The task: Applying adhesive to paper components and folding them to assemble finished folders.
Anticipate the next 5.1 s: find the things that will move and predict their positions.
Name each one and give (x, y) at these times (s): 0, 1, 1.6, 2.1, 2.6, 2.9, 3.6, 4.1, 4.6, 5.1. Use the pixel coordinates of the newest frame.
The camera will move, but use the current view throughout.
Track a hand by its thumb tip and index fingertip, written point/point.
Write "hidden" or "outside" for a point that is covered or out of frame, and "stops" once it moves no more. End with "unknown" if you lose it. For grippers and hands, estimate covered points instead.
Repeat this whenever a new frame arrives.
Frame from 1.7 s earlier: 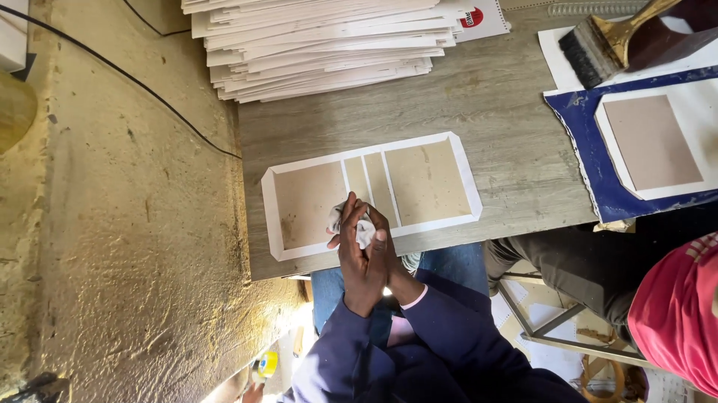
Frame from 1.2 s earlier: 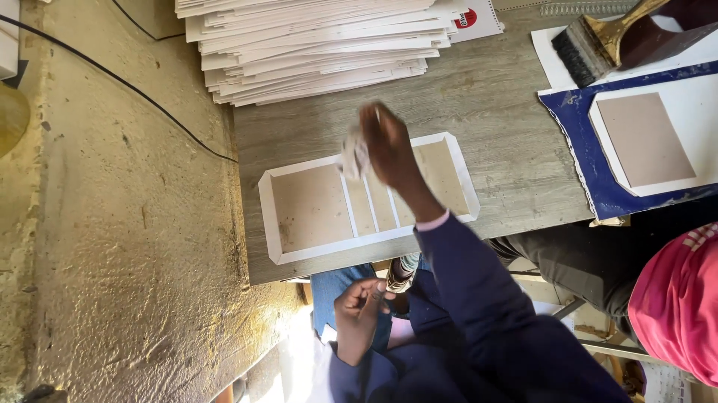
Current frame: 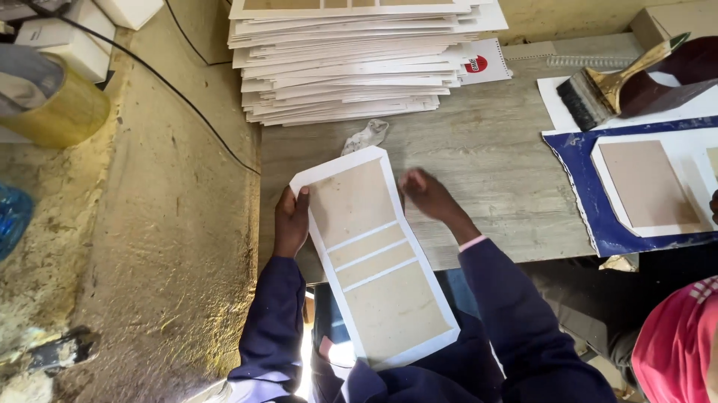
crumpled white cloth: (366, 137) (366, 137) (366, 137) (366, 137) (366, 137) (366, 137) (366, 137) (366, 137) (393, 142) (419, 108)
white folder cover with tan panels: (371, 255) (381, 246) (382, 249) (387, 252) (383, 252) (380, 254) (383, 250) (387, 252) (386, 250) (383, 248)
left hand: (298, 188)/(307, 181) (322, 165)/(324, 157) (324, 178)/(329, 167) (332, 177)/(337, 175) (335, 177)/(337, 173) (344, 195)/(340, 177) (340, 188)/(342, 176) (346, 191)/(342, 170) (340, 191)/(341, 181) (321, 287)/(332, 295)
right hand: (404, 184)/(400, 183) (427, 153)/(422, 153) (426, 157)/(425, 165) (426, 164)/(423, 163) (349, 196)/(353, 161) (351, 195)/(356, 181) (361, 194)/(391, 161) (365, 183)/(380, 161) (372, 178)/(374, 173) (426, 125)/(440, 101)

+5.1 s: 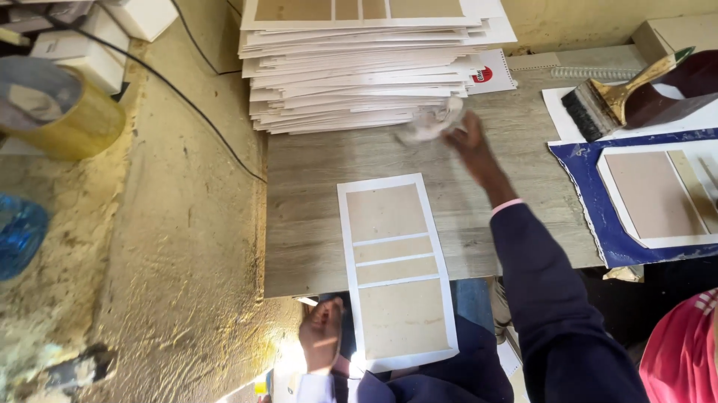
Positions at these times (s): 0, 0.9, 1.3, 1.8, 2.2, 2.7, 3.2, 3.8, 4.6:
crumpled white cloth: (433, 123) (426, 134) stops
white folder cover with tan panels: (394, 261) (407, 200) (402, 252) (397, 248) (397, 248) (399, 255) (403, 260) (397, 258) (396, 262)
left hand: (331, 301)/(342, 309) (297, 240)/(323, 237) (336, 200)/(350, 188) (326, 191)/(331, 179) (342, 182)/(339, 171) (341, 185)/(339, 174) (340, 197)/(346, 185) (343, 175)/(345, 173) (366, 200)/(362, 182)
right hand: (439, 141)/(452, 116) (488, 132)/(487, 132) (470, 182)/(468, 185) (458, 165)/(456, 160) (455, 157)/(457, 156) (461, 162)/(459, 169) (463, 164)/(461, 169) (426, 166)/(423, 161) (372, 203)/(372, 194)

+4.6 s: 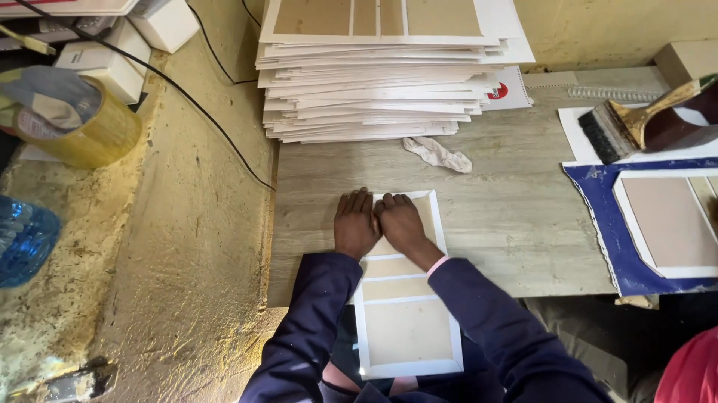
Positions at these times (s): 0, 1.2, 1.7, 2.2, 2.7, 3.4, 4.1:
crumpled white cloth: (438, 154) (403, 189) (462, 188) (470, 194) (450, 241) (452, 248) (422, 202)
white folder cover with tan panels: (402, 279) (403, 281) (403, 280) (426, 294) (415, 301) (347, 137) (392, 212)
left hand: (375, 215)/(372, 196) (366, 216)/(366, 211) (351, 308)/(341, 301) (398, 295)/(386, 300) (376, 300)/(361, 289) (385, 232)/(358, 232) (388, 221)/(364, 197)
right hand: (381, 218)/(381, 208) (426, 197)/(424, 199) (479, 206)/(474, 204) (482, 212)/(476, 209) (454, 264)/(449, 262) (460, 258)/(455, 255) (424, 227)/(422, 229)

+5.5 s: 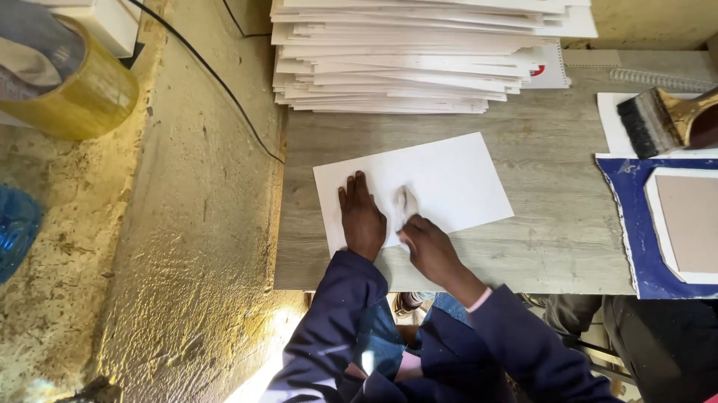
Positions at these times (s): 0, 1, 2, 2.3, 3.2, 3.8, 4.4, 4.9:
crumpled white cloth: (404, 207) (470, 149) (459, 161) (443, 161) (426, 133) (448, 185) (355, 297) (340, 266)
white folder cover with tan panels: (412, 196) (414, 193) (414, 195) (412, 190) (413, 194) (414, 201) (417, 210) (417, 210)
left hand: (369, 196)/(361, 172) (372, 197)/(366, 174) (373, 197)/(367, 176) (373, 196)/(367, 176) (416, 211)/(411, 201) (365, 220)/(341, 196) (351, 299)/(358, 275) (345, 261)/(345, 245)
right hand: (404, 234)/(403, 237) (444, 168)/(448, 170) (438, 175)/(441, 179) (431, 180)/(433, 181) (415, 145)/(425, 143) (426, 193)/(430, 202) (361, 301)/(356, 289) (386, 271)/(374, 260)

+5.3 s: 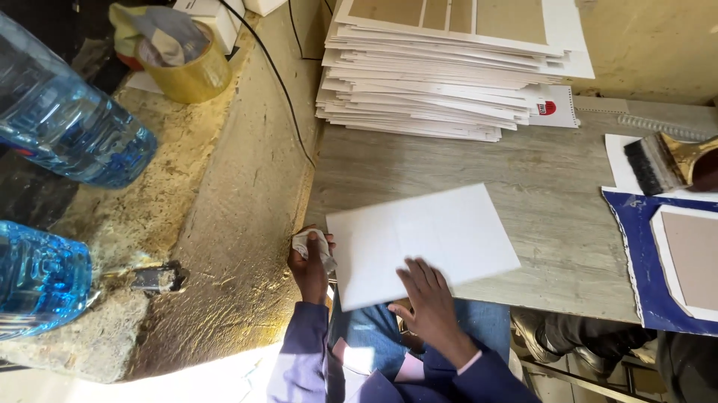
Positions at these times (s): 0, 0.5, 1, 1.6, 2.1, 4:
crumpled white cloth: (313, 246) (326, 232) (336, 231) stops
white folder cover with tan panels: (418, 245) (579, 165) (712, 18) (464, 6) stops
left hand: (314, 233)/(318, 229) (334, 227)/(330, 221) (342, 226)/(340, 221) (346, 233)/(339, 221) stops
right hand: (394, 311)/(399, 268) (615, 199)/(601, 207) (690, 30)/(714, 12) (360, 254)/(355, 231) (535, 245)/(537, 232) unknown

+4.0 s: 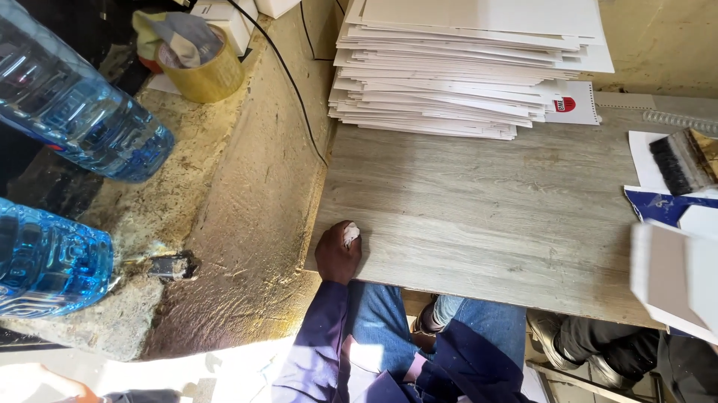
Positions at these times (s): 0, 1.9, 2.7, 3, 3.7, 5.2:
crumpled white cloth: (351, 234) (436, 220) (455, 147) stops
white folder cover with pinkish and tan panels: (680, 274) (384, 243) (394, 246) (423, 247) (420, 245) (425, 255)
left hand: (356, 236)/(351, 224) (344, 309)/(363, 294) (367, 282)/(367, 266) (368, 275)/(372, 260) (372, 274)/(364, 238) (391, 209)/(383, 195)

